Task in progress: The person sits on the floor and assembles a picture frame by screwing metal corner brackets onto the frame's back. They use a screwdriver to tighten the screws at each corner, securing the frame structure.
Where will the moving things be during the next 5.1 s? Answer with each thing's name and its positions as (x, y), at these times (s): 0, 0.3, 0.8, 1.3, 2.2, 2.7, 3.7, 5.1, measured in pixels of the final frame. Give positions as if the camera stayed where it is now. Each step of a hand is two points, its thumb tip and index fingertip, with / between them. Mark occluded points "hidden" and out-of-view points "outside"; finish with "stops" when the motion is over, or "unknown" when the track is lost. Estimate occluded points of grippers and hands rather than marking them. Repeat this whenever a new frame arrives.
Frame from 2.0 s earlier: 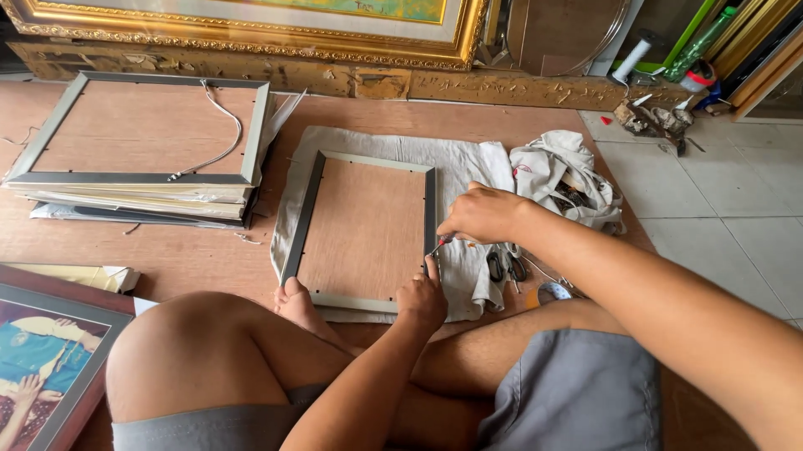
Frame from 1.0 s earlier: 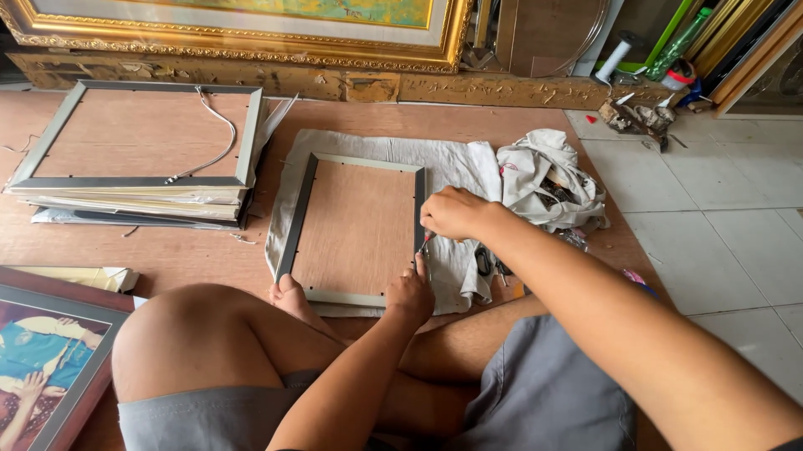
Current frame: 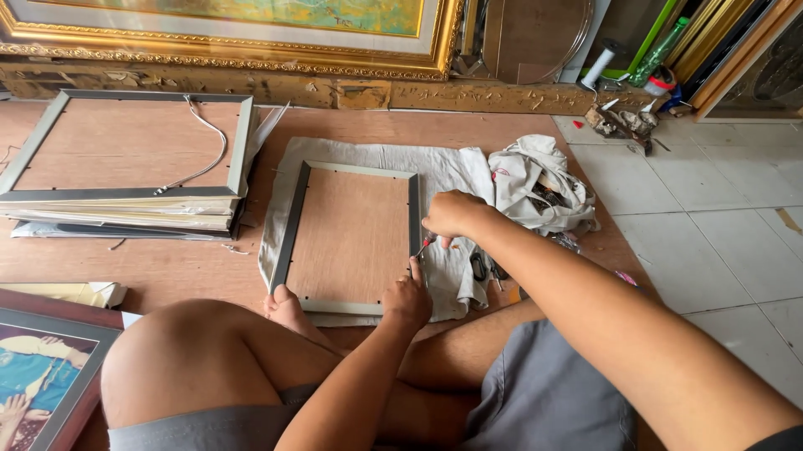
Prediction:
screwdriver with red and dark handle: (427, 242) (425, 245) (425, 241) (428, 243) (421, 241) (412, 231) (432, 239) (415, 236)
right hand: (427, 225)/(438, 233) (443, 228)/(435, 240) (424, 229)/(437, 239) (445, 237)/(433, 240) (434, 235)/(425, 237) (414, 234)/(409, 225) (438, 229)/(451, 245) (413, 231)/(413, 233)

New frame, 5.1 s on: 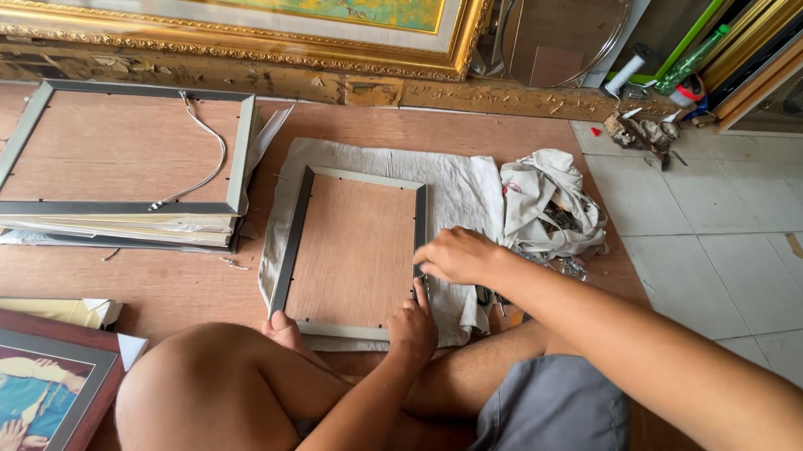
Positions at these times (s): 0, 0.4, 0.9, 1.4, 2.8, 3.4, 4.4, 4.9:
left hand: (423, 321)/(415, 282) (423, 322)/(416, 286) (423, 316)/(417, 282) (422, 318)/(417, 281) (424, 316)/(415, 281) (421, 313)/(412, 279) (423, 309)/(413, 281) (422, 303)/(411, 278)
right hand: (424, 266)/(423, 267) (422, 276)/(427, 276) (448, 277)/(441, 288) (446, 281)/(437, 272) (429, 266)/(420, 254) (448, 267)/(440, 278) (433, 267)/(429, 267) (444, 278)/(450, 283)

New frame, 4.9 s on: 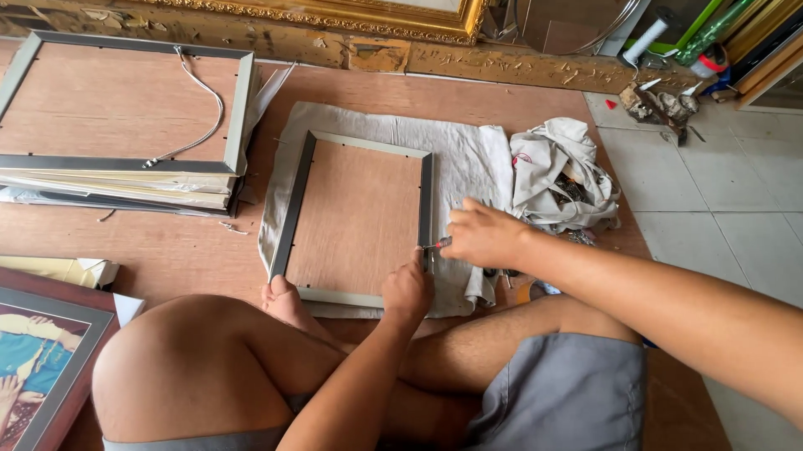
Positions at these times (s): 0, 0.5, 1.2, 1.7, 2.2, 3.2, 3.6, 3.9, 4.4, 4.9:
grey picture frame with plywood back: (358, 219) (356, 217) (354, 219) (354, 220) (356, 217) (359, 224) (355, 234) (350, 235) (380, 199) (407, 199)
screwdriver with red and dark handle: (439, 246) (437, 242) (433, 237) (422, 239) (438, 242) (511, 219) (450, 228) (451, 215) (480, 198) (508, 202)
left hand: (426, 275)/(415, 250) (425, 279)/(417, 249) (421, 285)/(413, 251) (425, 285)/(416, 251) (420, 281)/(415, 251) (367, 171)/(367, 171) (291, 208)/(274, 218) (288, 212)/(274, 216) (307, 218)/(293, 219) (373, 219)/(367, 227)
right hand: (451, 246)/(457, 251) (431, 244)/(433, 231) (435, 226)/(441, 239) (426, 236)/(416, 241) (443, 245)/(439, 249) (484, 240)/(475, 222) (441, 245)/(433, 243) (439, 227)/(429, 225) (462, 209)/(458, 198) (491, 218)/(487, 208)

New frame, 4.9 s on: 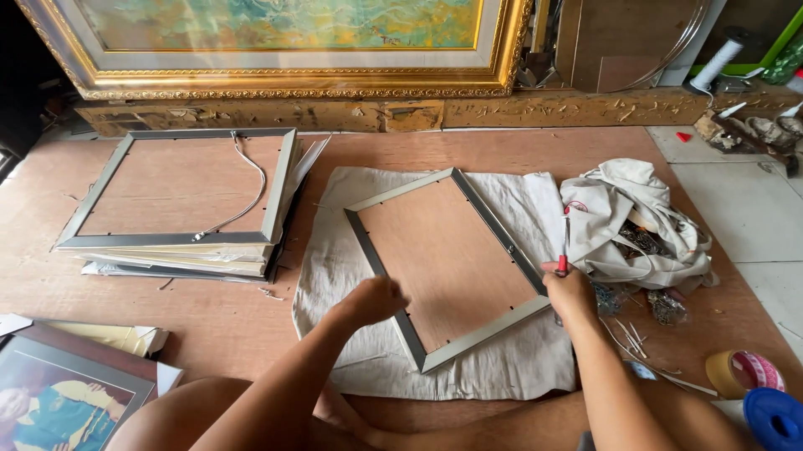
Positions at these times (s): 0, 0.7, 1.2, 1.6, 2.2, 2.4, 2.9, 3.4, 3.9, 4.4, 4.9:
screwdriver with red and dark handle: (562, 263) (446, 277) (442, 280) (443, 276) (453, 273) (438, 286) (474, 261) (512, 277) (421, 331) (461, 274) (458, 272)
left hand: (408, 287)/(403, 293) (412, 239)/(432, 256) (412, 237)/(434, 265) (427, 256)/(436, 271) (419, 262)/(415, 253) (426, 265)/(421, 257) (415, 264)/(409, 256) (418, 282)/(410, 275) (369, 283)/(376, 286) (417, 286)/(416, 273) (424, 289)/(426, 281)
right hand: (542, 281)/(538, 270) (424, 279)/(430, 278) (419, 286)/(423, 279) (419, 290)/(425, 286) (419, 276)/(425, 272) (418, 290)/(429, 290) (443, 266)/(445, 269) (486, 269)/(486, 269) (400, 348)/(404, 352) (437, 287)/(433, 279) (432, 283)/(433, 280)

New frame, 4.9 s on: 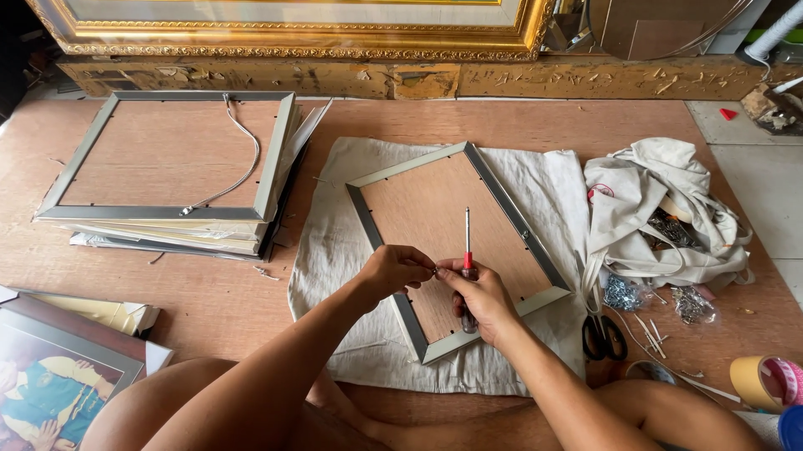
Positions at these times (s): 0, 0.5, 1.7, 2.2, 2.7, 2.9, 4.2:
left hand: (430, 277)/(433, 268) (432, 279)/(434, 270) (430, 277)/(434, 268) (427, 271)/(430, 250) (429, 270)/(429, 248) (433, 272)/(432, 261) (436, 272)/(432, 273)

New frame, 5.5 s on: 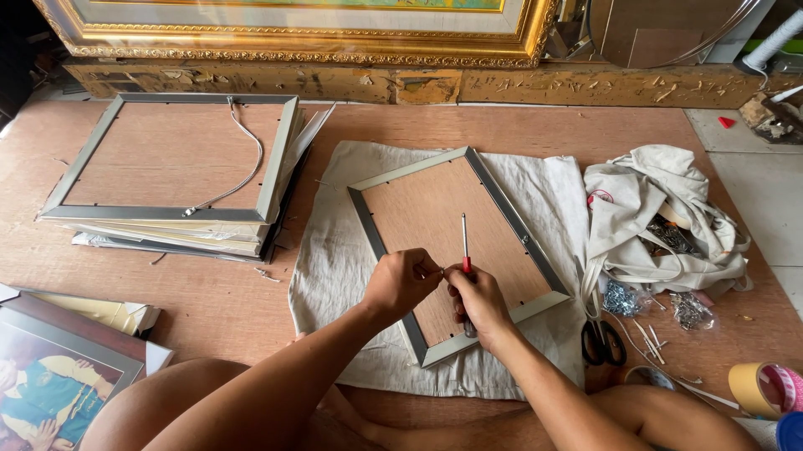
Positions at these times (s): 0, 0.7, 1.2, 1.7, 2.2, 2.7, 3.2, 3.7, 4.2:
screwdriver with red and dark handle: (467, 264) (516, 274) (458, 308) (433, 324) (413, 297) (405, 294) stops
small metal hanger bracket: (443, 272) (416, 271) (400, 270) (405, 286) stops
left hand: (438, 277)/(435, 275) (399, 255)/(397, 257) (392, 278)/(396, 272) (396, 288)/(398, 281) (396, 293)/(397, 291) stops
right hand: (445, 271)/(444, 279) (499, 278)/(506, 276) (446, 322)/(455, 304) (443, 360)/(448, 315) (438, 299)/(427, 283) (430, 294)/(420, 278) (425, 289)/(415, 273) stops

